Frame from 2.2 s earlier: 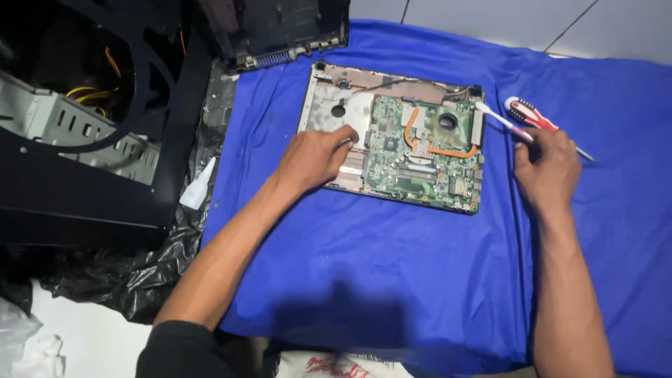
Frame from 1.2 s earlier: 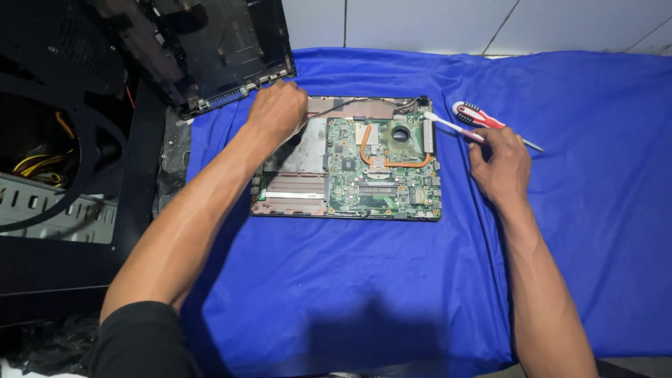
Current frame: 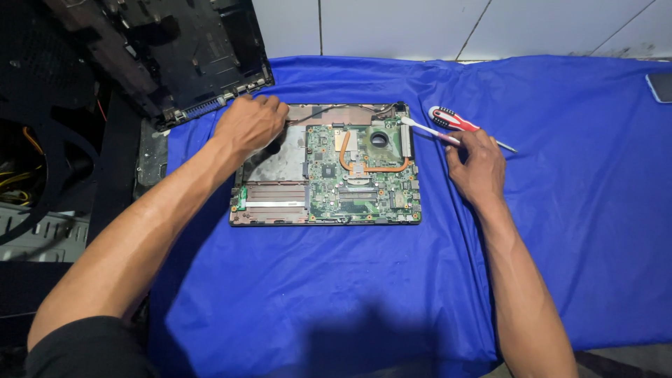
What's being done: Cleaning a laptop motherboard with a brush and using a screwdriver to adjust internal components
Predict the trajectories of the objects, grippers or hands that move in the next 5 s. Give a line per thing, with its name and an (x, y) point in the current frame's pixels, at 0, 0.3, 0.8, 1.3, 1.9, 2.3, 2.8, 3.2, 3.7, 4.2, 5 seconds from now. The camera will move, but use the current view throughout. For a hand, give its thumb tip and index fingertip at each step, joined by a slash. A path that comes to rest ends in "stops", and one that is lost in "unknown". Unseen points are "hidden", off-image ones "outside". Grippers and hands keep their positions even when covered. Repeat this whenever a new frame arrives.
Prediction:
left hand: (275, 117)/(275, 115) (273, 124)/(274, 113) (264, 113)/(259, 106) (260, 141)/(255, 133) (241, 111)/(242, 107) (245, 122)/(246, 114) (246, 124)/(244, 119) (242, 124)/(243, 123) (242, 135)/(243, 135) (242, 135)/(247, 132) (252, 120)/(247, 119)

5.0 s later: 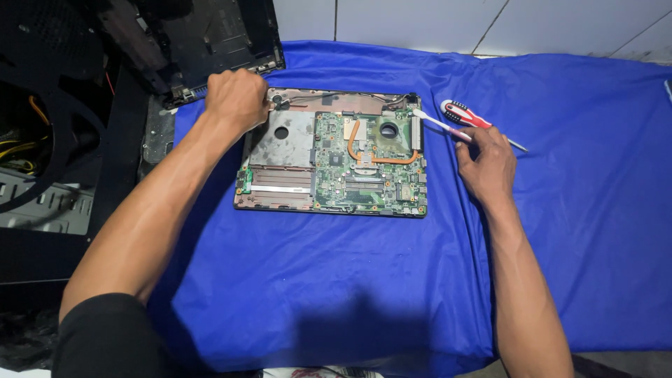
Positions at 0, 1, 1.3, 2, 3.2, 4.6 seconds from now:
pink and white toothbrush: (450, 129) (463, 127) (423, 139) (288, 106) (289, 117) (284, 122)
left hand: (262, 103)/(256, 102) (255, 105)/(287, 93) (261, 103)/(281, 97) (272, 98)/(276, 96) (255, 100)/(268, 98) (252, 102)/(253, 92)
right hand: (458, 144)/(460, 134) (472, 137)/(467, 132) (429, 136)/(420, 130) (289, 100)/(287, 96) (294, 105)/(292, 104) (295, 106)/(293, 105)

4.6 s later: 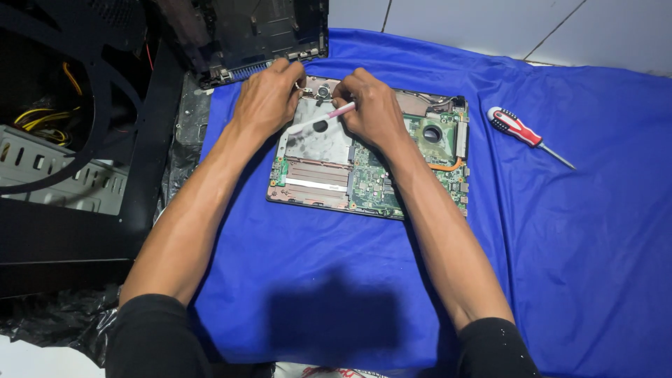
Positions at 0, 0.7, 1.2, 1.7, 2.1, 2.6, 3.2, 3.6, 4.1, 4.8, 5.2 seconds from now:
pink and white toothbrush: (329, 116) (323, 122) (322, 117) (322, 117) (324, 117) (324, 115) (324, 121) (325, 120) (323, 119) (335, 110) (411, 162)
left hand: (295, 91)/(297, 80) (292, 98)/(297, 90) (292, 93)/(298, 90) (289, 94)/(303, 88) (289, 90)/(300, 86) (289, 96)/(296, 90) (283, 95)/(291, 87) (286, 89)/(288, 87) (287, 87)/(290, 82) (296, 86)/(298, 80) (326, 161)/(333, 145)
right hand: (341, 100)/(340, 99) (343, 109)/(336, 104) (341, 109)/(341, 101) (343, 110)/(342, 100) (343, 108)/(343, 100) (349, 106)/(346, 101) (344, 112)/(339, 106) (344, 110)/(342, 107) (341, 109)/(338, 106) (355, 91)/(347, 77) (423, 156)/(426, 151)

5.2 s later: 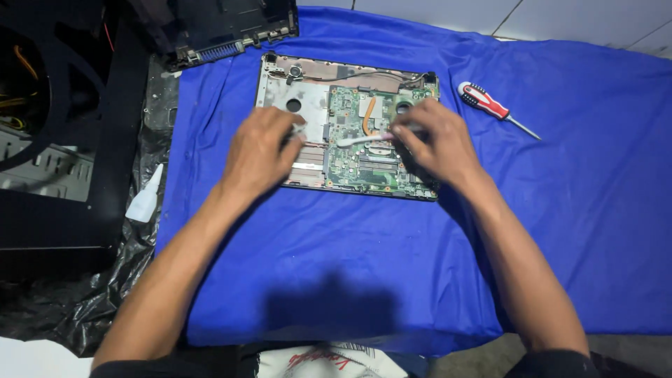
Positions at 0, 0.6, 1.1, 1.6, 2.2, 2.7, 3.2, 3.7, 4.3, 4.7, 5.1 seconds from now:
pink and white toothbrush: (382, 136) (380, 102) (406, 94) (420, 112) (456, 121) (469, 140) (488, 128) (461, 139) (463, 113) (497, 79) (499, 70)
left hand: (298, 140)/(304, 124) (318, 155)/(324, 126) (324, 158)/(324, 121) stops
right hand: (394, 131)/(395, 125) (394, 132)/(394, 120) (430, 121)/(416, 113) (437, 130)/(432, 126) (444, 139)/(451, 139) (454, 130)/(465, 142) (478, 114)/(492, 126) (459, 125)/(470, 139) (456, 113)/(468, 126) (476, 110)/(490, 98) (484, 112)/(475, 95)

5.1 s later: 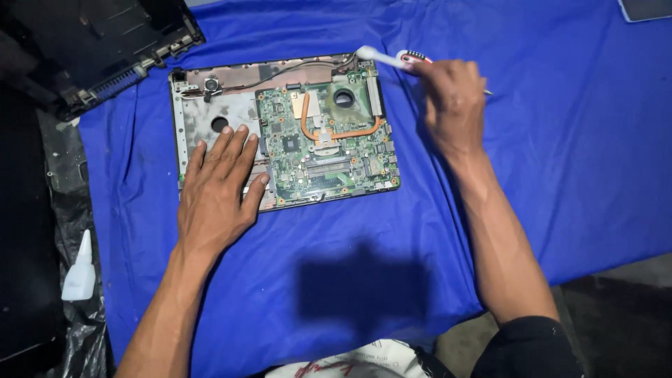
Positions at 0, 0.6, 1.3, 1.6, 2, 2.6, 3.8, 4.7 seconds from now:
pink and white toothbrush: (404, 65) (425, 91) (465, 124) (459, 146) stops
red and white screwdriver: (418, 59) (418, 59) (418, 59) (418, 59) (480, 44) (410, 100) (376, 103) (350, 111)
left hand: (264, 174)/(256, 137) (265, 174)/(255, 137) (265, 175)/(256, 137) (265, 176)/(257, 139) (264, 176)/(256, 139) (264, 171)/(256, 136) (312, 173)/(324, 141) (308, 176)/(321, 146)
right hand: (427, 83)/(412, 66) (451, 75)/(455, 90) (469, 85)/(478, 99) (431, 93)/(438, 45) (474, 59)/(480, 37) (389, 108)/(480, 48) (358, 115)/(421, 55) (364, 91)/(382, 62)

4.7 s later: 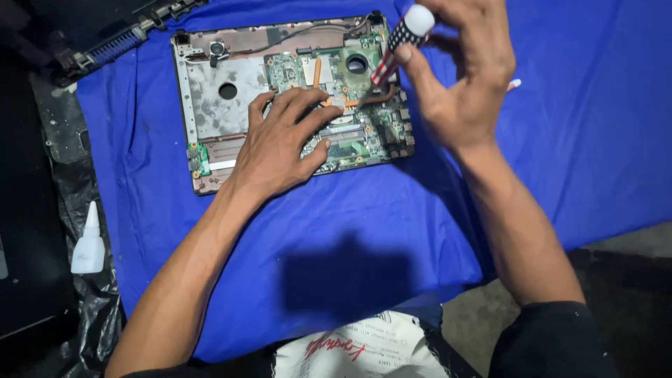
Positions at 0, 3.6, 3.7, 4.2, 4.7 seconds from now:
red and white screwdriver: (388, 61) (307, 125) (283, 128) (294, 59) hidden
left hand: (324, 145)/(339, 113) (326, 143)/(338, 121) (323, 144)/(325, 133) (327, 145)/(329, 126) (323, 145)/(343, 114)
right hand: (400, 41)/(420, 9) (323, 100)/(336, 55) (301, 113)/(294, 80) (338, 102)/(319, 65) unknown

